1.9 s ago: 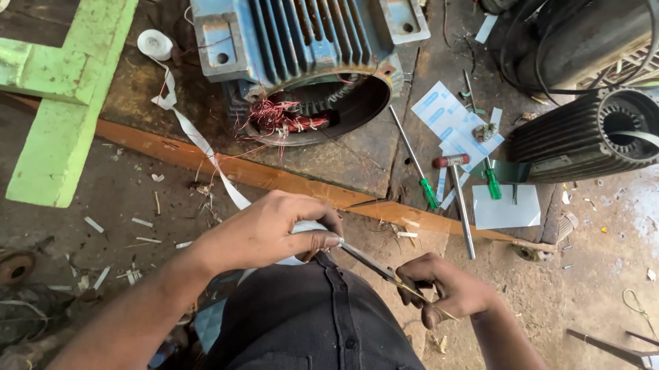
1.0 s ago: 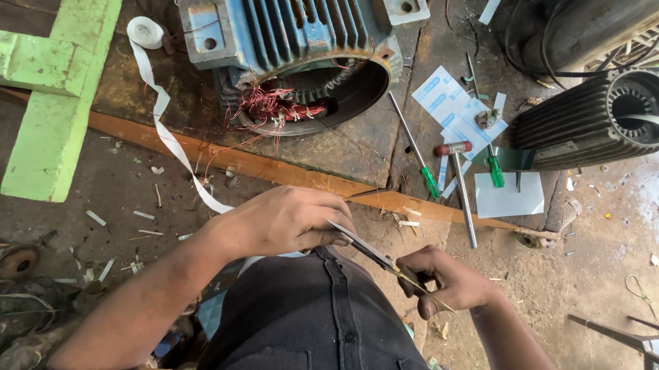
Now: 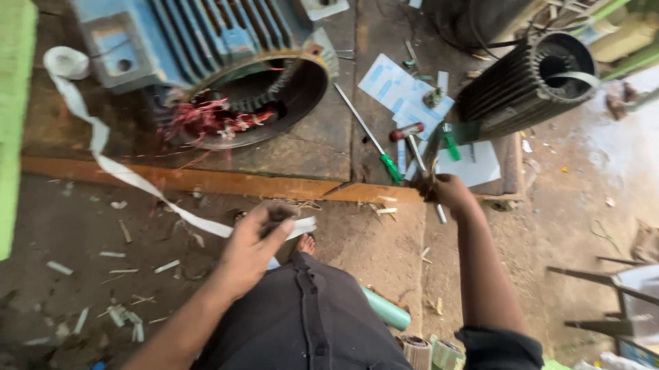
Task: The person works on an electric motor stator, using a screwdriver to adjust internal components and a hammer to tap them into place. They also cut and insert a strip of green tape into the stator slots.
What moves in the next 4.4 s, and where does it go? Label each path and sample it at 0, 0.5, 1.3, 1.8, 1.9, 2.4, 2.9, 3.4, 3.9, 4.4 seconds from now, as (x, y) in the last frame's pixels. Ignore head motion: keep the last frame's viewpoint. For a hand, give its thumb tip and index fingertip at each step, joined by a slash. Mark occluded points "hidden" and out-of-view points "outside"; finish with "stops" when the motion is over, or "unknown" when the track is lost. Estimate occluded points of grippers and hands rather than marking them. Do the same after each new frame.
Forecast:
brass-handled scissors: (430, 170) (425, 149) stops
roll of white cotton tape with loose strip: (118, 170) (112, 175) (91, 210) (101, 219) (88, 226) (73, 199) (69, 201) (75, 208) (82, 219) (88, 212)
left hand: (289, 224)/(293, 214) (295, 216)/(297, 207) (328, 176)/(319, 172) (295, 143)/(297, 141) (243, 99)/(247, 107) (296, 205)/(292, 194) (293, 184)/(281, 179) (307, 183)/(301, 181) (314, 175)/(308, 174) (321, 177)/(305, 172)
right hand: (425, 174)/(420, 184) (313, 222)/(313, 214) (320, 200)/(328, 199) (300, 198)/(309, 202) (246, 360)/(233, 341) (295, 215)/(301, 214) (291, 203)/(297, 199) (303, 198)/(306, 197) (310, 202)/(319, 199) (318, 193)/(319, 182)

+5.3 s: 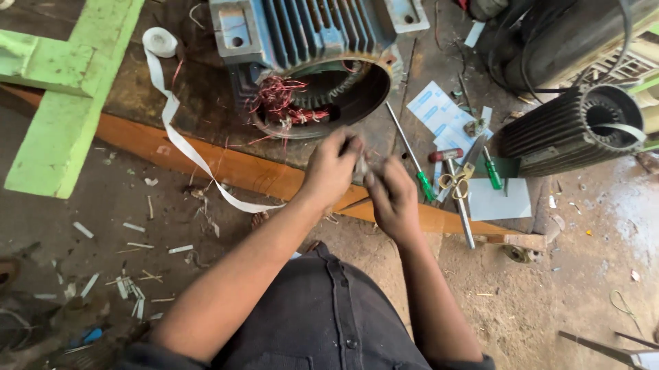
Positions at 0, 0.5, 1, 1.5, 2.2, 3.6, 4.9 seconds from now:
roll of white cotton tape with loose strip: (185, 147) (188, 153) (203, 135) (206, 153) (203, 130) (201, 98) (202, 107)
left hand: (359, 139)/(362, 147) (386, 85)/(382, 87) (344, 186)/(339, 193) (41, 194)/(40, 190) (328, 165)/(323, 164) (302, 101)/(300, 103) (303, 95)/(299, 99)
right hand: (365, 175)/(368, 176) (405, 130)/(391, 137) (402, 205)/(397, 220) (466, 217)/(468, 228) (348, 182)/(348, 175) (312, 96)/(307, 78) (313, 90)/(313, 78)

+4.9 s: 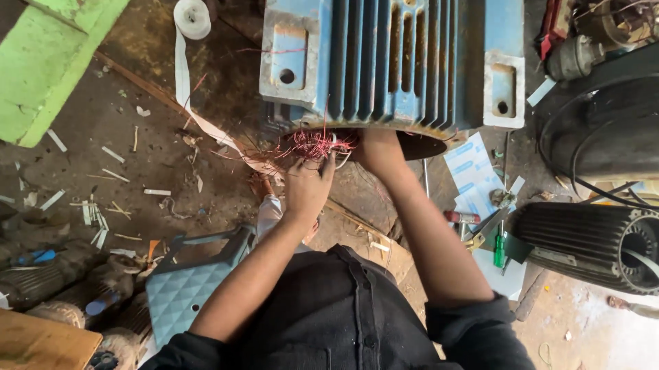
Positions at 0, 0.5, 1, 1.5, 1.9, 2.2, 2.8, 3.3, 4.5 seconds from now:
roll of white cotton tape with loose strip: (211, 129) (216, 132) (252, 143) (254, 146) (243, 132) (234, 123) (228, 142) (226, 141) (220, 120)
left hand: (334, 154)/(328, 155) (333, 161)/(330, 156) (353, 197)/(347, 188) (353, 164)/(354, 174) (373, 121)/(371, 129) (351, 186)/(345, 184) (339, 201)/(332, 194) (329, 190)/(333, 182) (321, 169)/(317, 168)
right hand: (347, 139)/(352, 125) (350, 179)/(357, 160) (350, 185)/(346, 192) (335, 215)/(337, 205) (314, 200)/(318, 198) (316, 208)/(318, 197) (338, 185)/(333, 178) (340, 177)/(343, 175) (380, 136)/(378, 150)

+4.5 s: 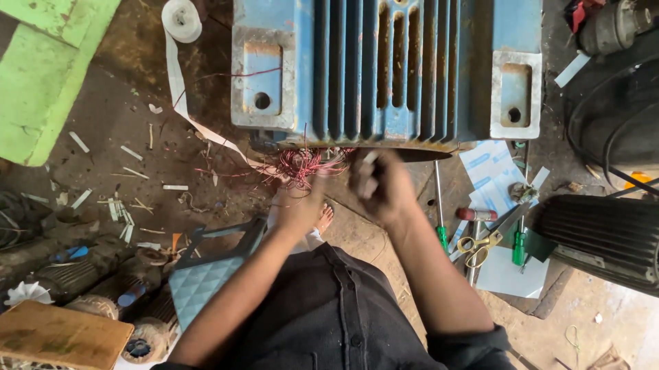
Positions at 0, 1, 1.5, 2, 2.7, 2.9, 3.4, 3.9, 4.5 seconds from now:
brass-handled scissors: (488, 242) (482, 250) (432, 273) (326, 231) (315, 208) (321, 196) (415, 287) (503, 232) (491, 210)
roll of white cotton tape with loose strip: (210, 135) (234, 173) (204, 158) (191, 152) (196, 158) (204, 167) (214, 165) (208, 166) (116, 124)
left hand: (320, 178)/(317, 176) (318, 210)/(315, 214) (313, 210)/(312, 218) (321, 205)/(323, 217) (307, 221)/(309, 219) (319, 221)/(319, 216) (255, 269)/(250, 250) (189, 241)/(175, 231) outside
right hand: (382, 142)/(380, 157) (470, 264)/(480, 270) (408, 303)/(407, 290) (305, 261)/(330, 262) (301, 237)/(316, 238) (306, 228)/(322, 230) (401, 287)/(406, 281) (508, 251)/(516, 245) (395, 206)/(406, 193)

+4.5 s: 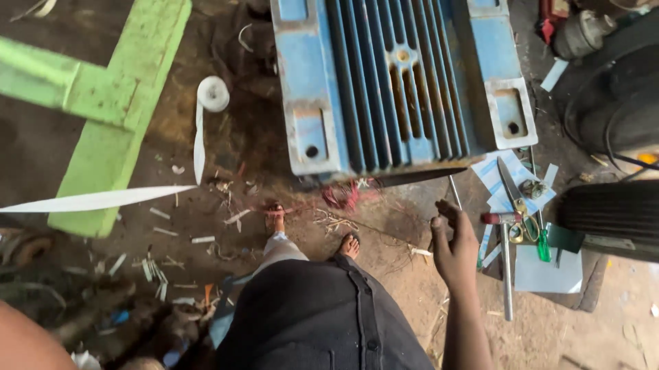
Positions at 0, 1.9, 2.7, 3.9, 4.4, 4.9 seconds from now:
roll of white cotton tape with loose strip: (196, 183) hidden (200, 117) stops
blue finned motor stator: (399, 87) (357, 75) (375, 69) (408, 95) (404, 117) (409, 128)
right hand: (438, 215)/(445, 202) (527, 68)/(540, 39) (522, 148)/(507, 117) (612, 121)/(608, 85) (510, 216)/(506, 170) (554, 156)/(531, 117)

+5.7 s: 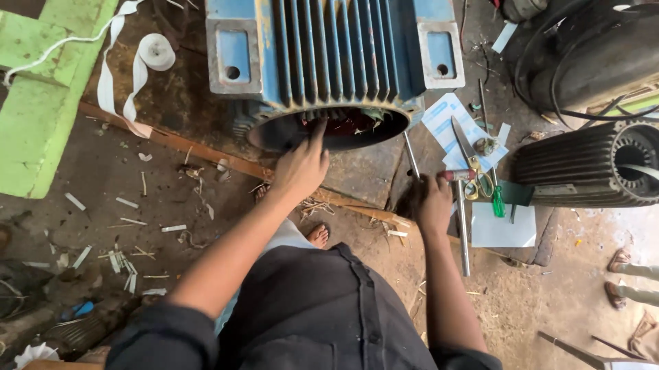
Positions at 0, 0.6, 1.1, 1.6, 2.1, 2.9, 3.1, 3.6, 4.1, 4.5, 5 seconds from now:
blue finned motor stator: (332, 62) (332, 62) (332, 62) (332, 62) (332, 62) (332, 62) (324, 15) (323, 21) (327, 52) (319, 80) (326, 91)
long green-handled screwdriver: (416, 173) (366, 208) (347, 180) (350, 179) (352, 181) (451, 121) (463, 5) hidden hidden hidden (434, 168)
left hand: (327, 151)/(321, 116) (321, 143)/(320, 112) (320, 145)/(318, 108) (319, 145)/(316, 109) (320, 145)/(316, 109) (233, 145)/(225, 140) (249, 152)/(224, 157) (254, 149)/(246, 129) (229, 83)/(220, 63) (237, 113)/(216, 92) (241, 164)/(220, 145)
right hand: (420, 184)/(423, 175) (374, 242)/(375, 227) (351, 204)/(352, 185) (351, 201)/(354, 180) (355, 200)/(358, 184) (433, 163)/(429, 169) (434, 52)/(426, 47) outside (412, 77)/(406, 74) (415, 61)/(410, 59) (425, 184)/(417, 189)

